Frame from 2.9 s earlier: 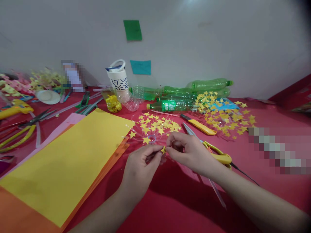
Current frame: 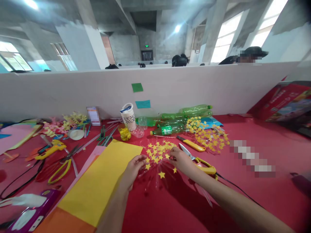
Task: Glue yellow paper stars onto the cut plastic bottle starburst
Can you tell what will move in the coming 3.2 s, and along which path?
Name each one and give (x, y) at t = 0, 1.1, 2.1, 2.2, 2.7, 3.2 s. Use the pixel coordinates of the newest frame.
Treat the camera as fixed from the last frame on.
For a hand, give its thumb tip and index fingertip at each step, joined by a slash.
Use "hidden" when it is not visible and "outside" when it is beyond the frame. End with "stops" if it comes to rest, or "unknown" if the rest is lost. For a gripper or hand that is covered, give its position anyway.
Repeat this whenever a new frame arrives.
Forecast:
clear plastic bottle starburst with yellow stars: (157, 161) (160, 150) (164, 146) stops
yellow paper star: (162, 175) (175, 153) (175, 149) (175, 150) (174, 148) (177, 151)
left hand: (147, 160)/(146, 158) (162, 154)/(159, 151) (169, 152)/(166, 145) (169, 153)/(167, 145) (171, 153)/(167, 147) (168, 151)/(164, 148)
right hand: (171, 159)/(168, 161) (180, 152)/(178, 146) (176, 151)/(177, 156) (176, 150)/(178, 156) (176, 150)/(178, 157) (176, 152)/(173, 154)

